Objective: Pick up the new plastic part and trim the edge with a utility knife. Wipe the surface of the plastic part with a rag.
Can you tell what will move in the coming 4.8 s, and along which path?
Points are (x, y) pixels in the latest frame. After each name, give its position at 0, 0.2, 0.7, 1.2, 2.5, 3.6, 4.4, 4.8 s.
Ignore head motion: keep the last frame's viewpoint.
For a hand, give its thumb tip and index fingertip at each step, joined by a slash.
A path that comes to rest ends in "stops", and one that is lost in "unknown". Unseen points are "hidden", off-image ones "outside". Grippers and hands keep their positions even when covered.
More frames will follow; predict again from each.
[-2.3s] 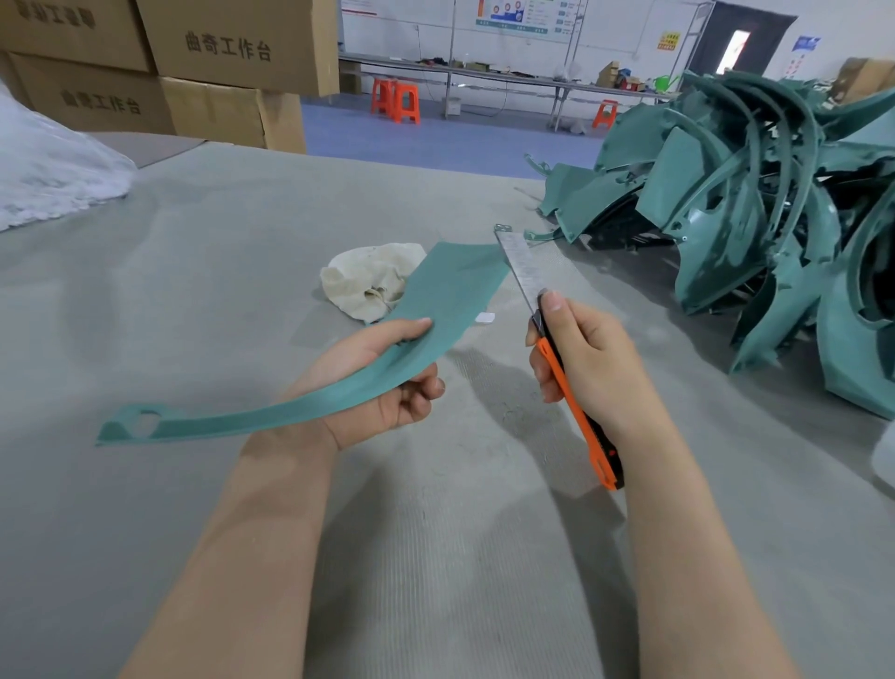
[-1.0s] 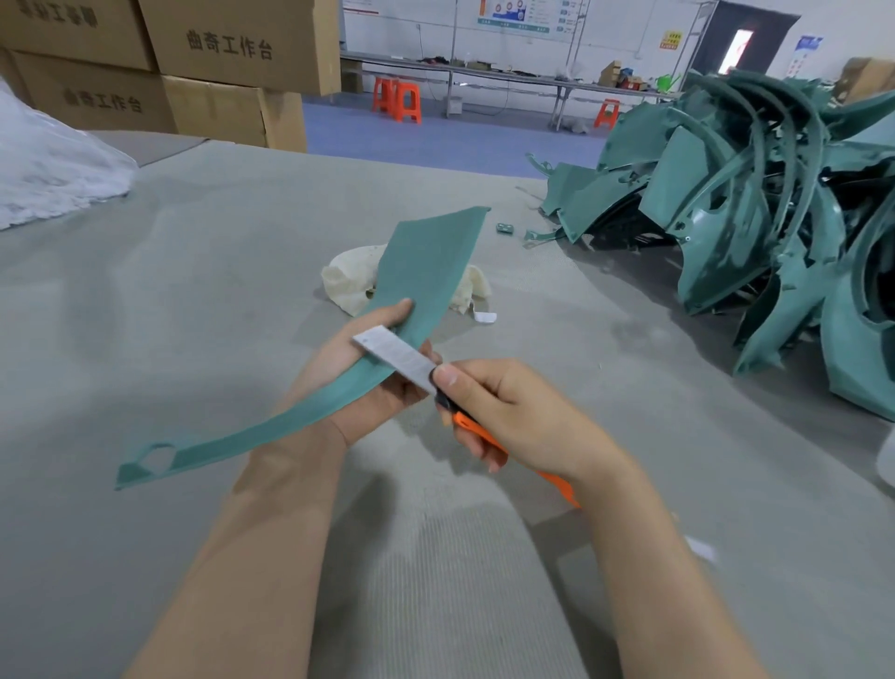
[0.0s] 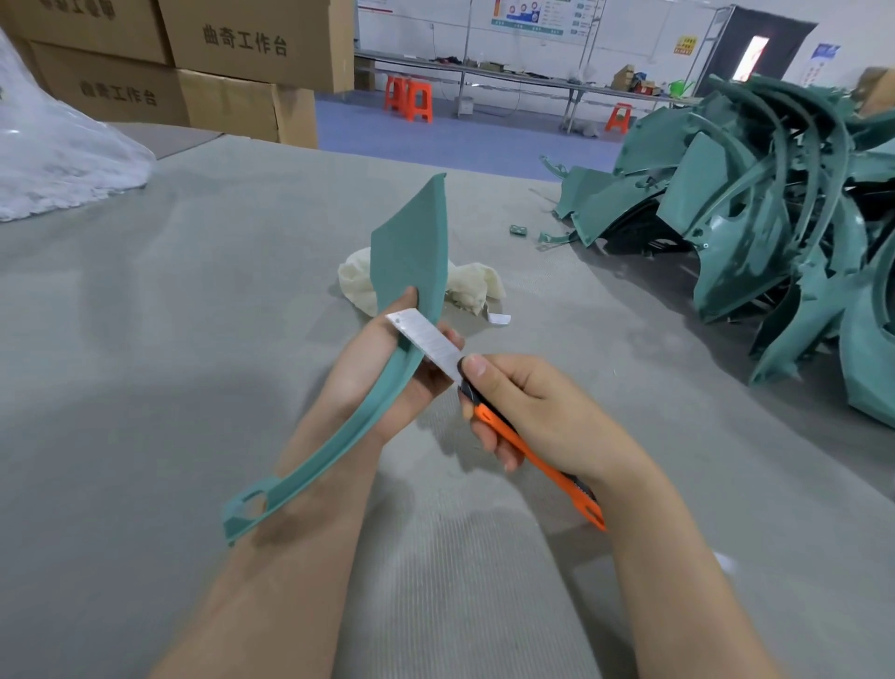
green plastic part: (417, 273) (408, 271) (391, 267) (369, 267) (286, 224) (419, 282) (422, 271) (271, 254)
orange utility knife: (496, 420) (487, 426) (466, 454) (530, 410) (607, 445) stops
cream rag: (459, 286) (459, 286) (459, 286) (459, 286) (418, 200) (604, 324) (481, 361) (395, 375)
left hand: (420, 288)/(435, 315) (410, 284)/(425, 312) (396, 281)/(413, 310) (378, 280)/(415, 301) (322, 255)/(326, 253) (427, 304)/(438, 335) (434, 292)/(452, 324) (309, 272)/(339, 300)
right hand: (461, 356)/(469, 416) (448, 367)/(459, 426) (422, 398)/(442, 452) (492, 341)/(481, 384) (431, 220)/(431, 241) (613, 319)/(612, 310) (499, 332)/(478, 317) (383, 374)/(388, 339)

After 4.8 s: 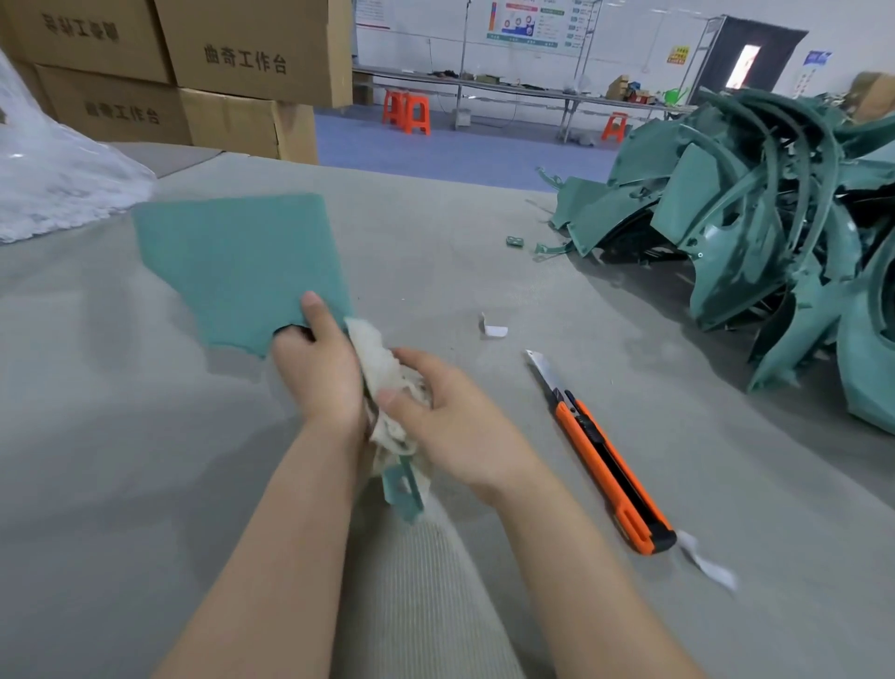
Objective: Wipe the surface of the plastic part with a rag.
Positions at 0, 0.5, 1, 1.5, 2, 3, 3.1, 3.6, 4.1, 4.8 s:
green plastic part: (266, 273) (335, 262) (352, 271) (312, 273) (168, 270) (408, 246) (392, 287) (410, 305) (426, 288) (431, 333)
cream rag: (389, 392) (408, 403) (490, 357) (409, 368) (386, 447) (566, 386) (560, 394) (673, 356) (638, 348) (656, 350)
left hand: (304, 290)/(334, 316) (368, 275)/(391, 318) (384, 289)/(405, 308) (345, 289)/(370, 312) (238, 286)/(285, 309) (358, 280)/(309, 265) (364, 275)/(286, 252) (358, 273)/(317, 288) (378, 267)/(331, 285) (390, 279)/(365, 318)
right hand: (378, 390)/(383, 354) (402, 353)/(405, 377) (509, 318)/(494, 330) (388, 376)/(378, 388) (369, 422)/(366, 437) (560, 320)/(558, 377) (545, 327)/(552, 377) (691, 330)/(694, 321) (662, 322)/(639, 316) (657, 333)/(654, 340)

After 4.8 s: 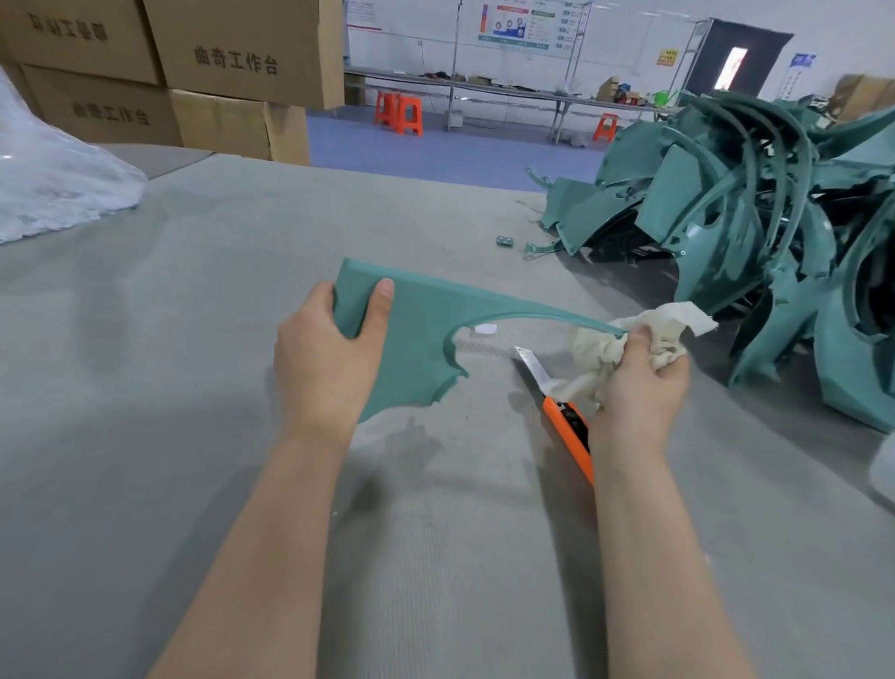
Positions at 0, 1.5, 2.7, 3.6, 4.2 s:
green plastic part: (420, 329) (411, 323) (449, 363) (480, 357) (437, 323)
cream rag: (636, 343) (611, 357) (509, 359) (555, 353) (519, 318)
left hand: (379, 277)/(355, 315) (366, 276)/(338, 318) (439, 303)/(424, 331) (472, 301)/(445, 323) (414, 288)/(422, 312)
right hand: (638, 327)/(635, 334) (639, 335)/(612, 337) (493, 338)/(491, 332) (578, 318)/(548, 332) (491, 317)/(502, 291)

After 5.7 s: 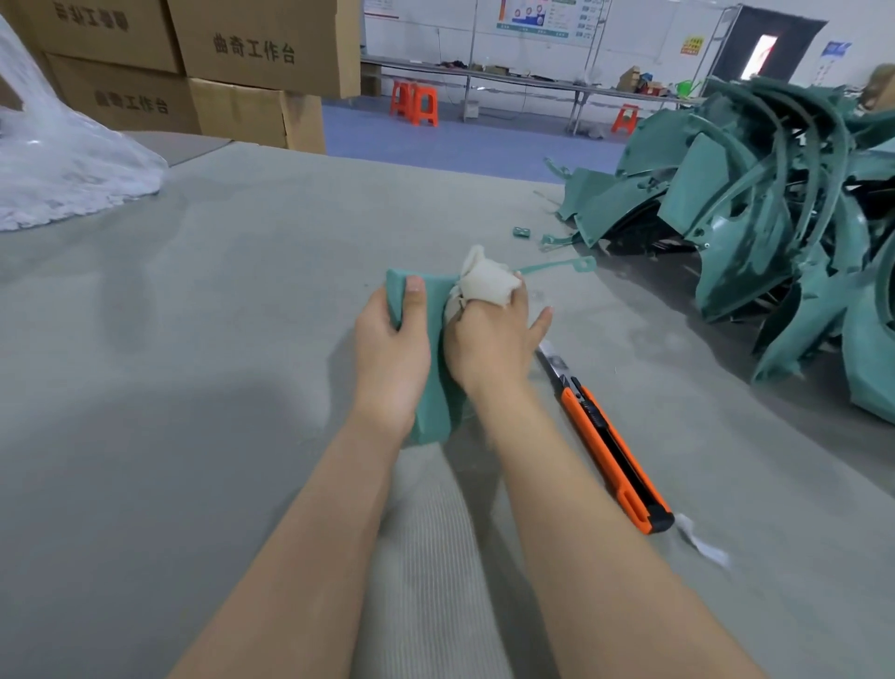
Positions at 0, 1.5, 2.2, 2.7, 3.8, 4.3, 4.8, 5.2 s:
green plastic part: (436, 329) (402, 295) (415, 296) (410, 271) (436, 306) (440, 312) (460, 356) (437, 313)
cream rag: (484, 283) (438, 291) (444, 401) (472, 296) (498, 336) (514, 337) (533, 338) (571, 324)
left hand: (412, 273)/(429, 299) (369, 268)/(404, 278) (335, 257)/(368, 265) (357, 252)/(391, 252) (374, 270)/(399, 291) (385, 271)/(407, 294) (450, 323)/(468, 325) (409, 287)/(427, 283)
right hand: (464, 310)/(477, 267) (415, 313)/(434, 256) (445, 401)/(444, 424) (464, 288)/(482, 258) (498, 326)/(494, 333) unknown

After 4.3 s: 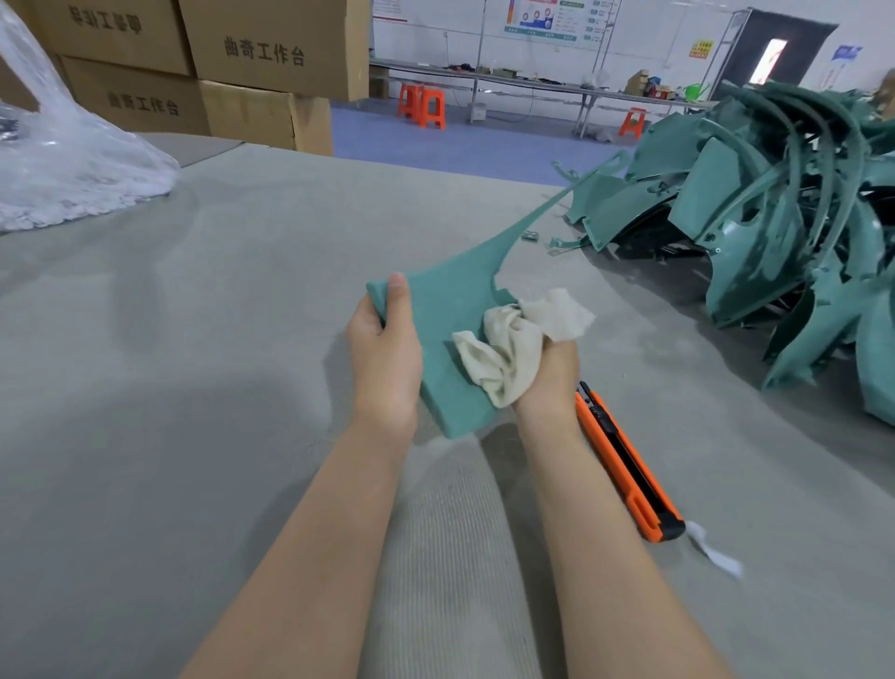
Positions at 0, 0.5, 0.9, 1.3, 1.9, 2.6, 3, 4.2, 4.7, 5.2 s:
green plastic part: (450, 315) (470, 359) (447, 316) (435, 293) (435, 292) (488, 265) (486, 296) (455, 293) (476, 291) (441, 260)
cream rag: (525, 341) (544, 343) (582, 329) (485, 303) (545, 322) (531, 326) (586, 332) (655, 321) (566, 301) (475, 326)
left hand: (396, 274)/(418, 297) (461, 327)/(479, 328) (420, 290)/(438, 286) (420, 284)/(467, 291) (387, 273)/(423, 268) (476, 293)/(501, 291) (469, 303)/(489, 299) (413, 287)/(426, 276) (442, 310)/(463, 299) (422, 297)/(431, 278)

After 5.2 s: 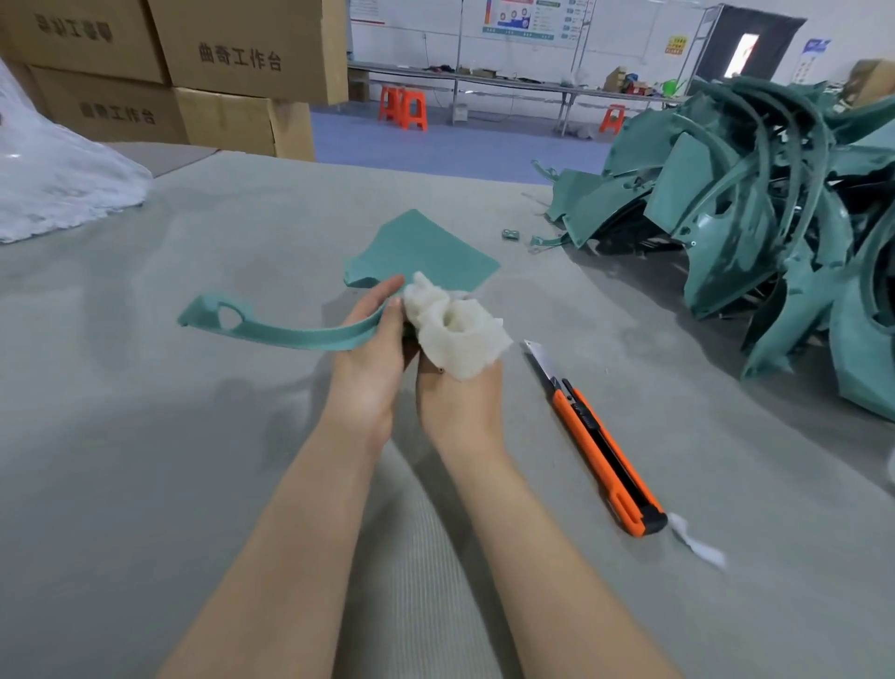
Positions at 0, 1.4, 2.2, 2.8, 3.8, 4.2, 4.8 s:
green plastic part: (417, 263) (410, 278) (449, 321) (462, 273) (427, 340) (447, 291) (465, 248)
cream rag: (453, 328) (549, 292) (567, 311) (404, 328) (457, 311) (529, 292) (426, 326)
left hand: (398, 300)/(407, 281) (376, 302)/(395, 283) (398, 263)/(445, 283) (361, 252)/(415, 252) (417, 293)/(461, 288) (434, 307)/(446, 286) (425, 315)/(450, 337)
right hand: (434, 340)/(421, 323) (498, 288)/(510, 285) (521, 292)/(524, 306) (360, 332)/(384, 263) (443, 316)/(461, 271) (502, 288)/(506, 262) (422, 325)/(411, 293)

